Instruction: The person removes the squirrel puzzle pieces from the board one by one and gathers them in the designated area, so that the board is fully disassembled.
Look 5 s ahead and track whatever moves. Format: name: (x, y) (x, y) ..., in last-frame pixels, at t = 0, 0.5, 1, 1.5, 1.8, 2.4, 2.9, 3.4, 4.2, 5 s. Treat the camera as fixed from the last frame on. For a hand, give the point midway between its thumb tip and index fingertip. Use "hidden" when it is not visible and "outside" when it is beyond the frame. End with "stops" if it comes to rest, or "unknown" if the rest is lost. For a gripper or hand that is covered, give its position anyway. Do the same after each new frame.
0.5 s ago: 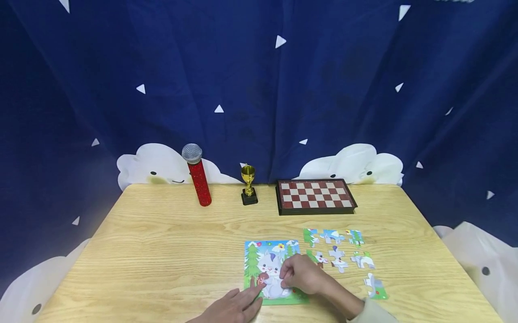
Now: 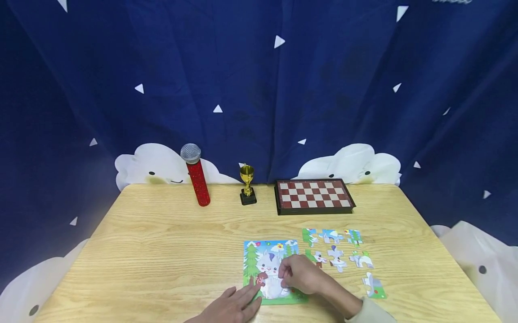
puzzle piece with white squirrel body: (274, 287) (275, 287) (296, 282) (332, 280) (344, 285) (347, 287) stops
left hand: (263, 316) (263, 315) (263, 315) (263, 313) (263, 315) (263, 316) (263, 315) (256, 310) (249, 313) (250, 313)
right hand: (282, 282) (282, 280) (303, 273) (339, 269) (348, 274) (351, 276) (317, 270) (275, 271) (262, 279) (260, 276)

